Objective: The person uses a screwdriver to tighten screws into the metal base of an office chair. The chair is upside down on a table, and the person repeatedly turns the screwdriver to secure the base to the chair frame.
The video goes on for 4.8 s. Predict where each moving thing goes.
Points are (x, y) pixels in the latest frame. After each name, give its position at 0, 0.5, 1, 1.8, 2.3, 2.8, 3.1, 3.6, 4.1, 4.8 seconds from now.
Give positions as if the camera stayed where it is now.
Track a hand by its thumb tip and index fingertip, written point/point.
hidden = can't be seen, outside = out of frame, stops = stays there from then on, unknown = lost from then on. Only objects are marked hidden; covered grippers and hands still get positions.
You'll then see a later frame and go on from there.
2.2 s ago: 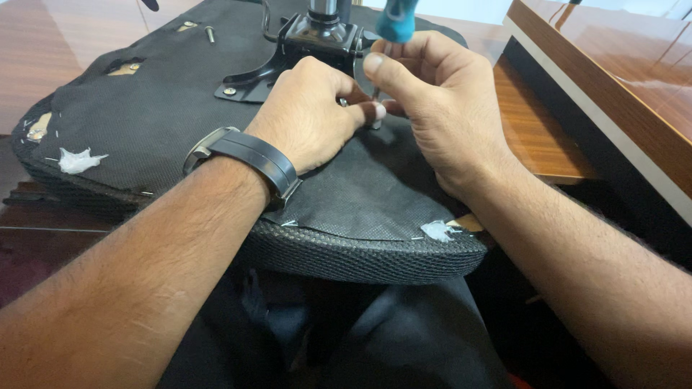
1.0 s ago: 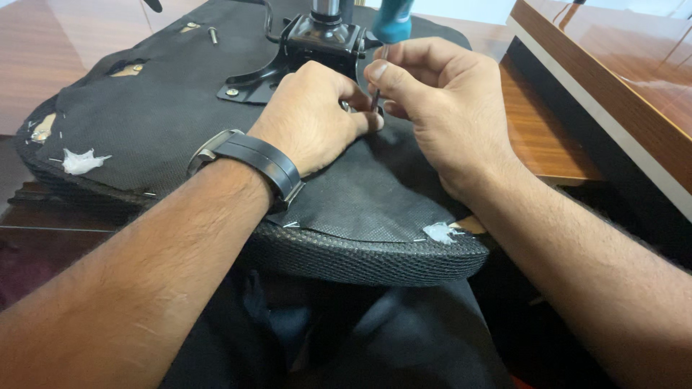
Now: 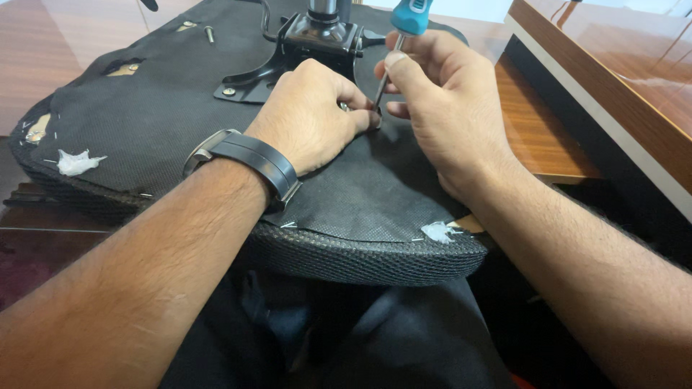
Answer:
teal-handled screwdriver: (408, 26) (400, 29) (395, 38) (400, 26) (389, 54) (391, 48) (380, 58) (369, 71) (353, 62) (357, 60)
left hand: (374, 119)/(368, 116) (373, 124)/(368, 114) (376, 122)/(368, 115) (364, 112)/(334, 93) (350, 103)/(339, 105) (353, 93)/(342, 101) (355, 97)/(346, 101) (355, 102)/(342, 93) (334, 99)/(330, 99) (333, 104)/(337, 90)
right hand: (394, 59)/(385, 47) (389, 63)/(382, 61) (374, 66)/(371, 67) (380, 54)/(374, 51) (359, 69)/(358, 69) (360, 67)/(371, 75) (353, 76)/(358, 89) (350, 89)/(351, 97) (315, 100)/(354, 53) (341, 81)/(358, 43)

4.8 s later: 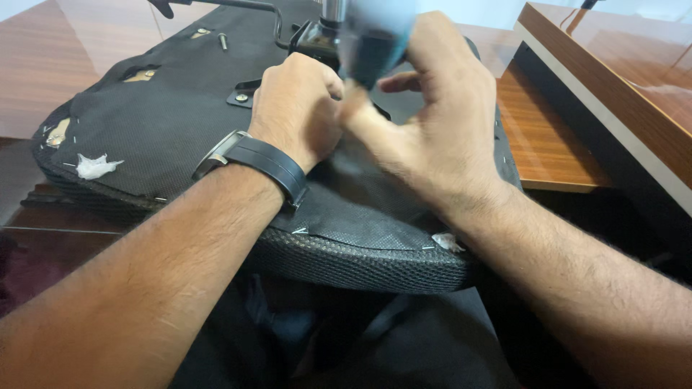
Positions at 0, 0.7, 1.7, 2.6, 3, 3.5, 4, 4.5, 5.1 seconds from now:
teal-handled screwdriver: (365, 67) (379, 91) (380, 71) (389, 88) (391, 66) (468, 41) (498, 47) stops
small silver screw: hidden hidden hidden hidden hidden (359, 74) (376, 91) (371, 80) (383, 117)
left hand: (341, 109)/(344, 95) (365, 114)/(345, 93) (366, 110)/(351, 103) (345, 105)/(323, 97) (351, 85)/(322, 47) (367, 82)/(370, 52) (384, 91)/(384, 92) (378, 84)/(382, 84) (381, 119)/(387, 106)
right hand: (350, 87)/(367, 51) (400, 103)/(396, 74) (424, 73)/(432, 32) (336, 83)/(395, 64) (363, 83)/(394, 65) (440, 27)/(465, 23) (480, 24)/(516, 11) (479, 27)/(512, 10) (481, 36)/(508, 12)

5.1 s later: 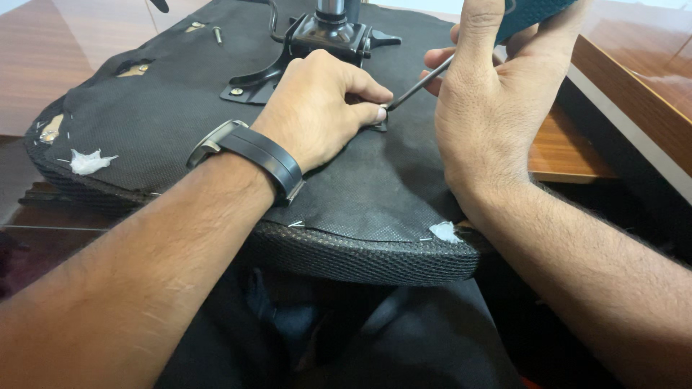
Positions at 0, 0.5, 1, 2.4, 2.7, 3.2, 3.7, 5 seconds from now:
teal-handled screwdriver: (501, 28) (500, 28) (498, 27) (453, 11) (450, 8) (455, 11) (450, 12) (438, 12)
right hand: (483, 20)/outside (483, 18)/outside (479, 24)/outside outside/(413, 32) (413, 40)/outside (408, 36)/(400, 69) (410, 47)/(394, 62) (382, 43)/(401, 73)

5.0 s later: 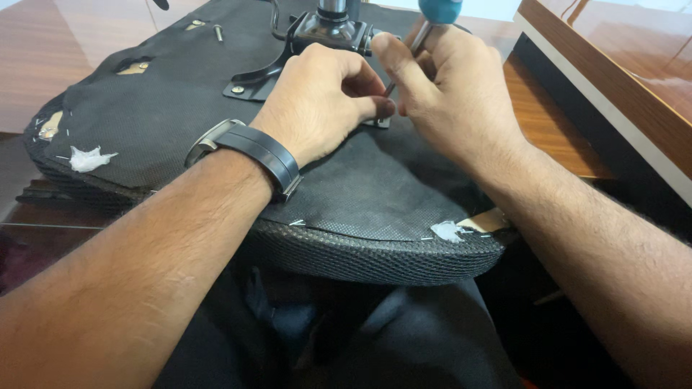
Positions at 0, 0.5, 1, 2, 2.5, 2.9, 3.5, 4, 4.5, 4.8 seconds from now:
teal-handled screwdriver: (438, 13) (405, 4) (396, 5) outside (371, 35) (365, 54) (467, 8) (457, 6) (448, 9) (443, 6)
left hand: (382, 108)/(374, 94) (382, 105)/(384, 97) (384, 100)/(385, 93) (386, 103)/(395, 87) (384, 101)/(385, 96) (366, 109)/(369, 109) (379, 114)/(377, 68) (380, 116)/(374, 51) (377, 112)/(382, 61) (380, 120)/(379, 60)
right hand: (382, 43)/(401, 73) (394, 69)/(387, 65) (384, 69)/(395, 70) (389, 54)/(392, 59) (370, 74)/(372, 58) (364, 81)/(378, 81) (419, 36)/(419, 53) (415, 44)/(416, 60) (408, 50)/(409, 51) (403, 52)/(407, 57)

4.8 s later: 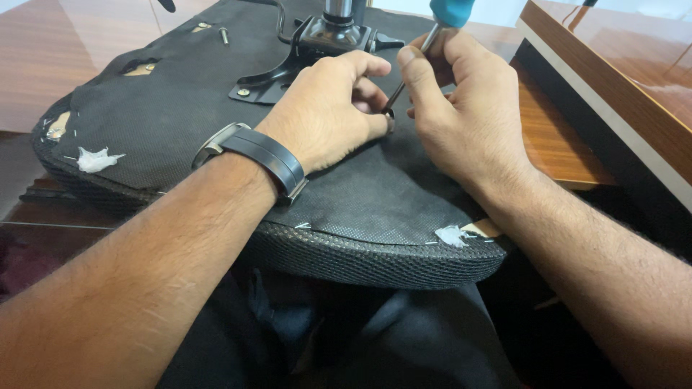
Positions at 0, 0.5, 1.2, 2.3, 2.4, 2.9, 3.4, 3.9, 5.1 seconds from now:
teal-handled screwdriver: (450, 13) (422, 28) (430, 21) (406, 35) (408, 36) (397, 33) (418, 42) (414, 37) (420, 51)
left hand: (385, 124)/(384, 65) (395, 107)/(393, 100) (393, 112)/(389, 96) (391, 110)/(385, 105) (387, 111)/(383, 109) (384, 109)/(386, 104) (388, 113)/(392, 100) (386, 111)/(383, 111) (388, 111)/(393, 101)
right hand: (409, 58)/(413, 62) (388, 66)/(409, 77) (388, 60)/(416, 81) (384, 68)/(411, 74) (383, 67)/(404, 63) (383, 69)/(380, 62) (383, 74)/(407, 80) (382, 78)/(386, 66) (378, 78)/(393, 76)

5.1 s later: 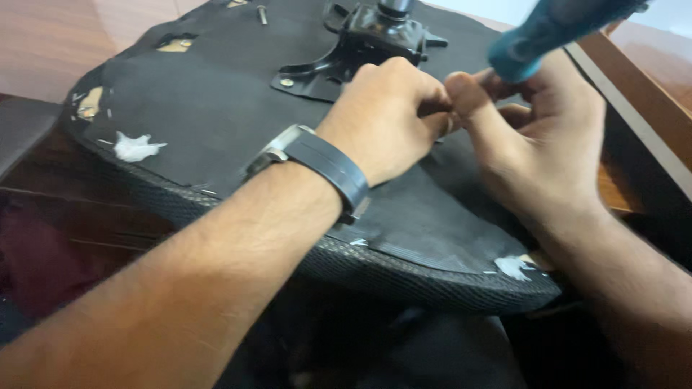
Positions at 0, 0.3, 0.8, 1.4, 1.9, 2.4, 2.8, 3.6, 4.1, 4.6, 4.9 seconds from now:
teal-handled screwdriver: (515, 58) (514, 61) (515, 58) (500, 41) (469, 30) (466, 20) (523, 5) (530, 20) (493, 33) (493, 58) (484, 62)
left hand: (455, 120)/(459, 108) (448, 119)/(457, 115) (445, 121)/(452, 113) (433, 114)/(432, 116) (444, 111)/(451, 92) (451, 110)/(442, 108) (464, 126)/(469, 100) (454, 128)/(463, 102) (449, 122)/(448, 114) (449, 140)/(445, 118) (450, 131)/(440, 112)
right hand: (459, 84)/(474, 83) (453, 82)/(475, 80) (450, 85)/(474, 74) (453, 83)/(450, 77) (460, 78)/(466, 76) (459, 80)/(466, 56) (501, 55)/(488, 47) (494, 62)/(490, 63) (476, 79)/(464, 70) (456, 88)/(484, 112) (452, 92)/(490, 122)

